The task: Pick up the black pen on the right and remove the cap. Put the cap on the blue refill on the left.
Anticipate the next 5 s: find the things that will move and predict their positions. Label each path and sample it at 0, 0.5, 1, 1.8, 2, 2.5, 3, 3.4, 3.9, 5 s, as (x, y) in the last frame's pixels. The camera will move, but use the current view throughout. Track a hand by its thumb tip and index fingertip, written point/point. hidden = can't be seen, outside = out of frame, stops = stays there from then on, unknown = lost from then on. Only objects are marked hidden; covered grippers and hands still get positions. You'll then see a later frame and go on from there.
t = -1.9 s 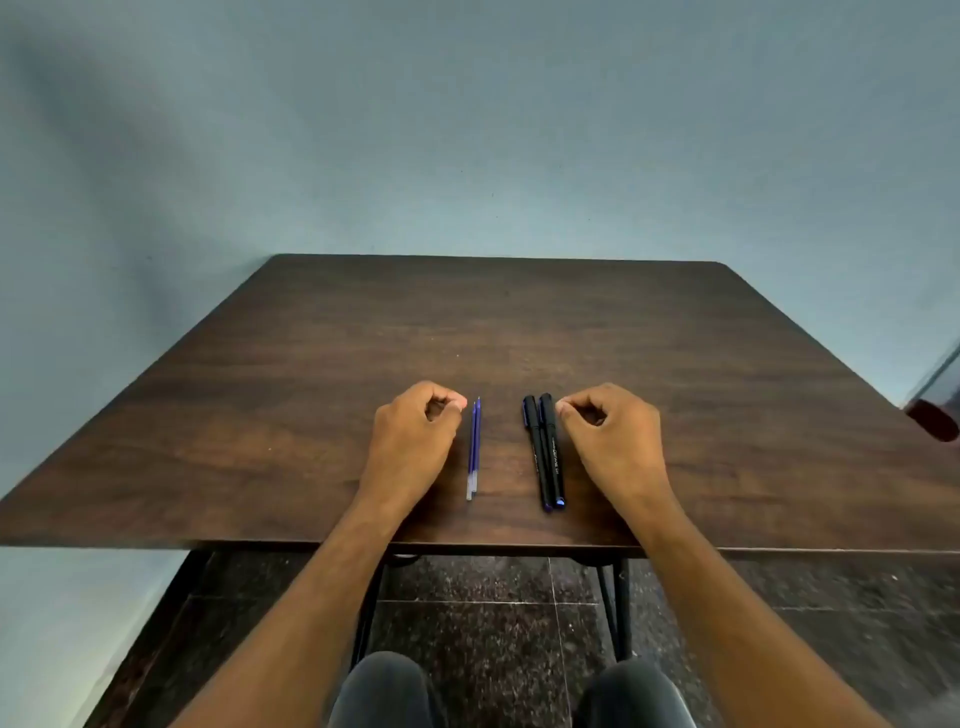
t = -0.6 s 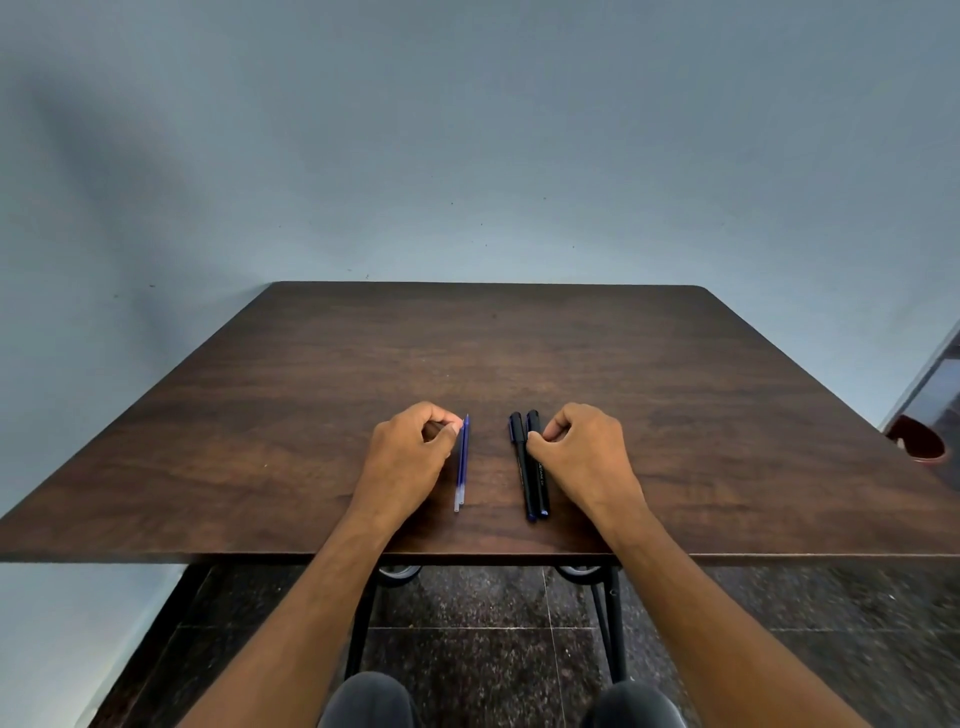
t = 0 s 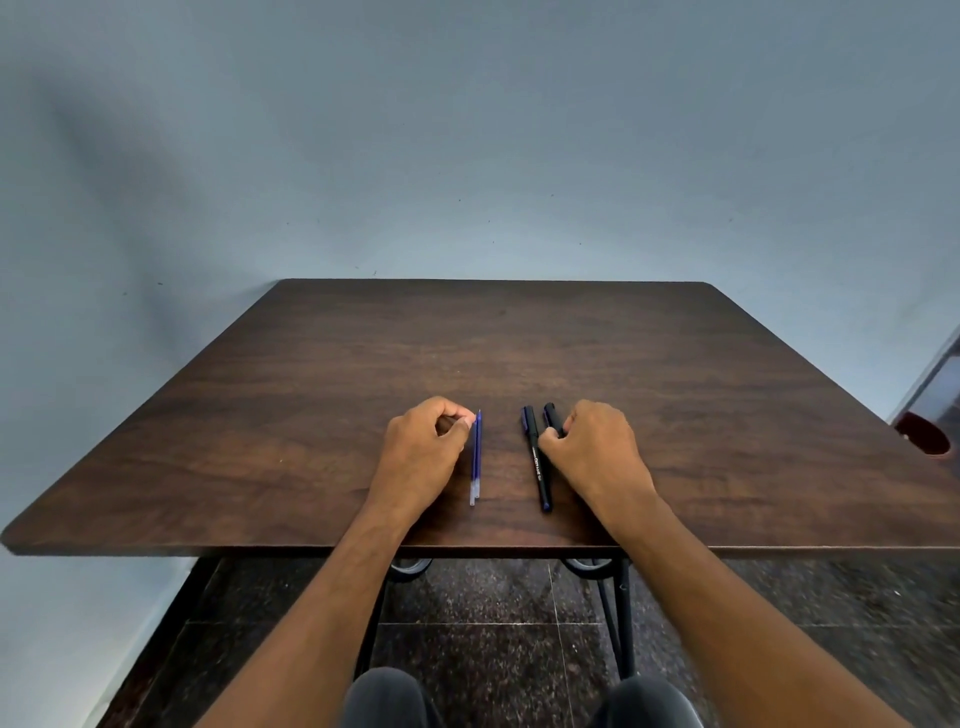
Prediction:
black pen barrel: (562, 435) (552, 415) (527, 423) (530, 428) (526, 424) (525, 418) (537, 419) (539, 426) (533, 415) (506, 398)
black pen cap: (552, 416) (528, 397) (480, 410) (484, 416) (481, 414) (478, 403) (433, 428) (439, 439) (437, 443) hidden
black pen grip section with blue tip: hidden hidden hidden hidden hidden hidden (494, 398) (492, 406) (485, 392) (473, 384)
left hand: (466, 415)/(473, 421) (466, 399)/(472, 413) (469, 406)/(473, 403) (473, 412)/(477, 407) (473, 409)/(477, 407) (467, 393)/(471, 391) (430, 397)/(435, 399) (437, 406)/(434, 411) (454, 391)/(461, 376) (476, 398)/(468, 364)
right hand: (555, 430)/(572, 450) (544, 421)/(559, 438) (493, 413)/(510, 449) (494, 415)/(487, 428) (488, 414)/(486, 424) (487, 410)/(481, 408) (521, 419)/(508, 431) (514, 418)/(492, 401) (507, 404)/(493, 390) (505, 410)/(497, 389)

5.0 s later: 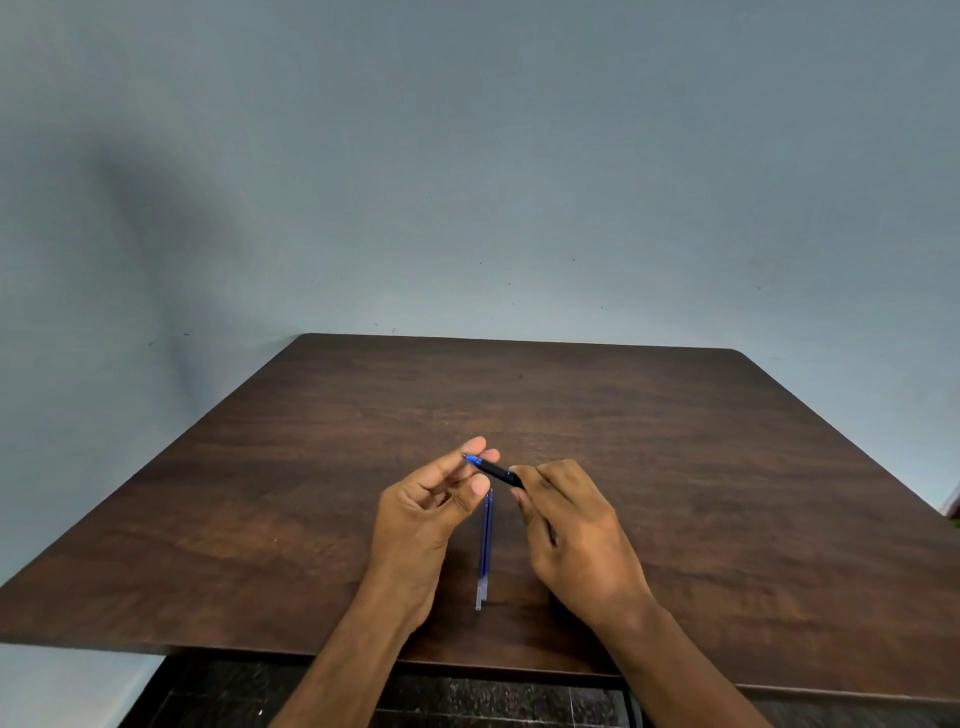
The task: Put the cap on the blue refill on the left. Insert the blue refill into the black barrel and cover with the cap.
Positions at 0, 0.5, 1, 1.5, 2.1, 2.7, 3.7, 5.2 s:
black pen barrel: (521, 485) (519, 491) (513, 494) (511, 497) (513, 499) (521, 498) (519, 496) (503, 498)
black pen grip section with blue tip: (485, 467) (481, 473) (475, 481) (474, 484) (473, 484) (479, 481) (473, 479) (422, 521)
left hand: (487, 485)/(481, 444) (489, 486)/(489, 462) (490, 485)/(492, 479) (491, 486)/(490, 477) (493, 497)/(490, 477) (490, 495)/(497, 453) (485, 487)/(485, 470) (432, 529)/(418, 514)
right hand: (519, 497)/(511, 473) (517, 500)/(508, 476) (512, 501)/(504, 482) (512, 506)/(504, 486) (511, 507)/(504, 488) (516, 503)/(510, 481) (516, 504)/(508, 483) (503, 500)/(502, 492)

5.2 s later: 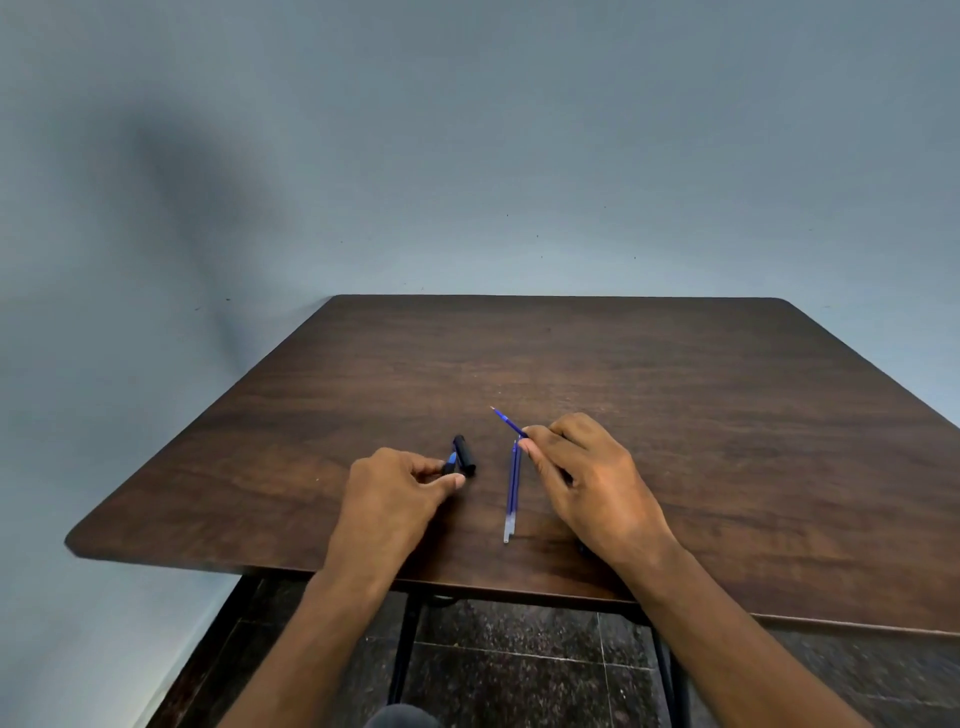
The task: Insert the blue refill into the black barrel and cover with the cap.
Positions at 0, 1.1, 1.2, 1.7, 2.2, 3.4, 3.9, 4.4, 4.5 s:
black pen barrel: (530, 440) (576, 439) (594, 468) (564, 448) (535, 444) (522, 452) stops
black pen grip section with blue tip: (451, 462) (450, 485) (450, 485) (450, 485) hidden hidden hidden hidden hidden
blue ink refill: (510, 423) (550, 401) (572, 389) (588, 388) (594, 404) (708, 496) (713, 482) (697, 458) (696, 457)
left hand: (461, 470)/(448, 457) (462, 445)/(460, 433) (473, 441)/(474, 434) (581, 464)/(571, 445) (537, 454)/(534, 435) (524, 453)/(528, 433) stops
right hand: (529, 442)/(528, 435) (559, 422)/(556, 412) (577, 411)/(573, 403) (576, 406)/(572, 414) (594, 399)/(583, 417) (698, 469)/(714, 501) (684, 460)/(702, 477) stops

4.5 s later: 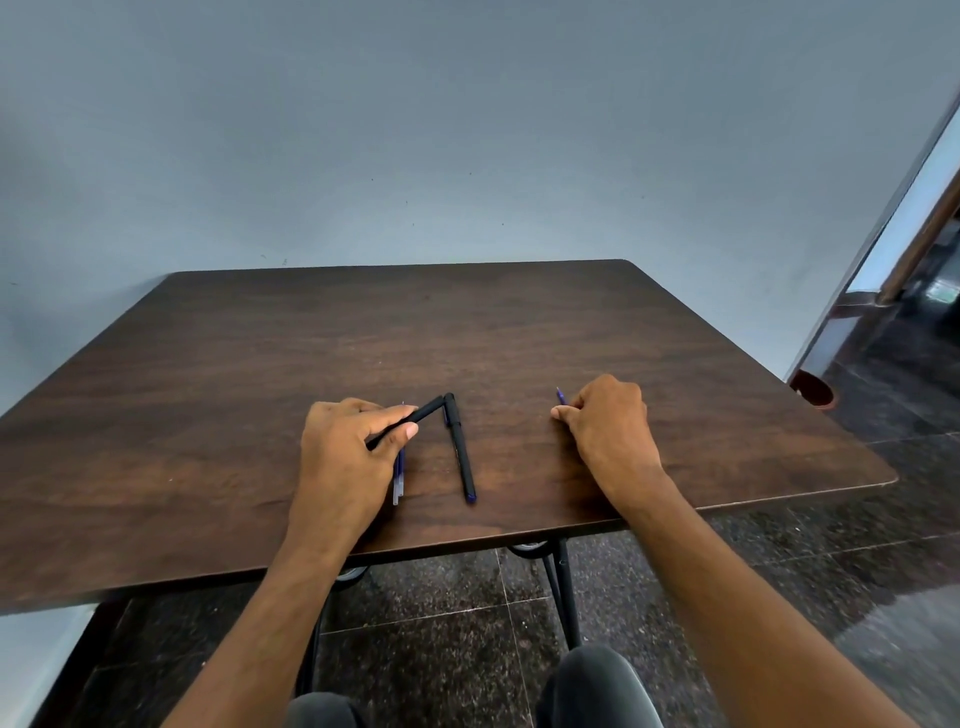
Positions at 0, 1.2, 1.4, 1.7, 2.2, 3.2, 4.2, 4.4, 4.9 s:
black pen barrel: (408, 420) (364, 406) (354, 407) (348, 408) (351, 414) (356, 413) stops
blue ink refill: (562, 399) (576, 431) stops
blue ink refill: (402, 471) (402, 471) (402, 471) (398, 446) (403, 454) (426, 354) (400, 382) (400, 381) (391, 388)
left hand: (409, 424)/(405, 399) (359, 416)/(360, 396) (349, 414)/(347, 397) (349, 410)/(345, 391) (355, 414)/(350, 393) (346, 424)/(349, 403) (352, 428)/(353, 406) stops
right hand: (553, 404)/(571, 420) (421, 419)/(423, 424) (396, 431)/(420, 424) (401, 422)/(420, 421) (414, 418)/(420, 413) (436, 346)/(441, 361) (402, 378)/(403, 385) (412, 379)/(406, 385) (412, 379)/(410, 383)

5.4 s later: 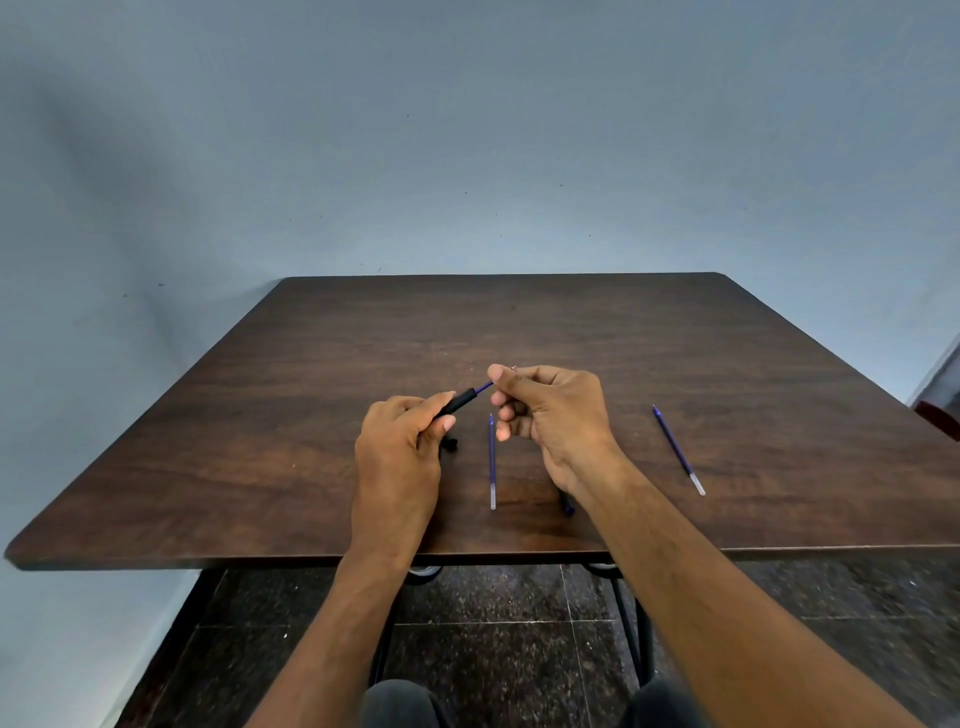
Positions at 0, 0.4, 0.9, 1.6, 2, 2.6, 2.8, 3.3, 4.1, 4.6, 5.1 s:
black pen barrel: (449, 407) (411, 407) (415, 411) (424, 410) (426, 412) stops
black pen grip section with blue tip: hidden (434, 457) (429, 446) (531, 377) (526, 359) (501, 371) (482, 383) stops
blue ink refill: (486, 386) (453, 373) (457, 379) (468, 387) (471, 389) (465, 390) hidden hidden hidden hidden hidden
left hand: (442, 422)/(447, 395) (417, 410)/(419, 385) (417, 417)/(423, 391) (426, 420)/(431, 392) (427, 420)/(433, 393) (428, 421)/(432, 392) (430, 421)/(435, 390) (434, 421)/(428, 377) (437, 421)/(443, 395) stops
right hand: (491, 373)/(492, 387) (463, 420)/(471, 434) (424, 442)/(448, 442) (520, 384)/(517, 390) (516, 363)/(514, 366) (496, 374)/(492, 376) (477, 388)/(475, 390) (468, 395)/(470, 397) (472, 383)/(486, 404) (477, 390)/(483, 392) (476, 391)/(482, 386)

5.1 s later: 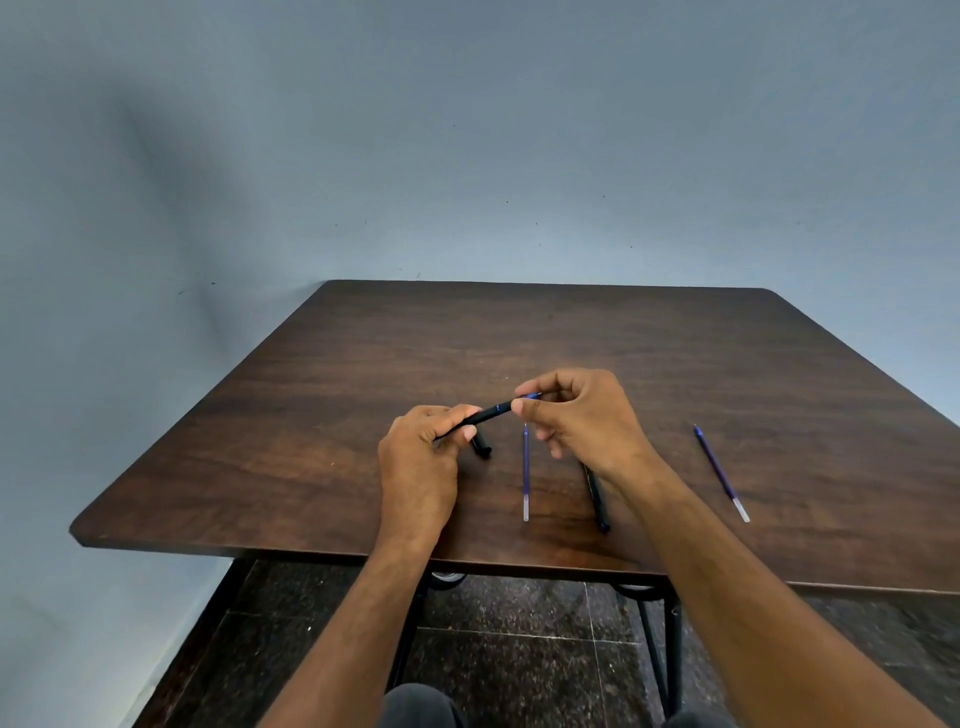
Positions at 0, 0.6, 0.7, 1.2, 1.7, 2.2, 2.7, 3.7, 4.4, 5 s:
black pen barrel: (468, 422) (469, 421) (469, 421) (466, 421) (458, 419) (446, 417) (449, 417) (458, 418) (462, 423) (465, 428)
black pen cap: (480, 446) (480, 446) (480, 446) (480, 446) (480, 446) (474, 434) (481, 428) (533, 368) (515, 385) (517, 392)
black pen grip section with blue tip: (521, 401) (519, 403) (517, 403) (517, 401) (506, 396) (492, 386) (494, 383) (500, 392) hidden hidden
left hand: (469, 430)/(477, 404) (469, 429)/(477, 403) (468, 429)/(478, 403) (467, 431)/(474, 405) (460, 428)/(469, 402) (452, 421)/(455, 395) (455, 419)/(457, 395) (460, 423)/(463, 400) (469, 427)/(475, 404) (469, 430)/(473, 409)
right hand: (514, 401)/(519, 396) (515, 400)/(519, 401) (513, 395)/(521, 406) (517, 400)/(518, 403) (507, 393)/(517, 403) (464, 429)/(480, 432) (482, 432)/(495, 434) (525, 373)/(523, 378) (507, 391)/(508, 393) (509, 396)/(509, 396)

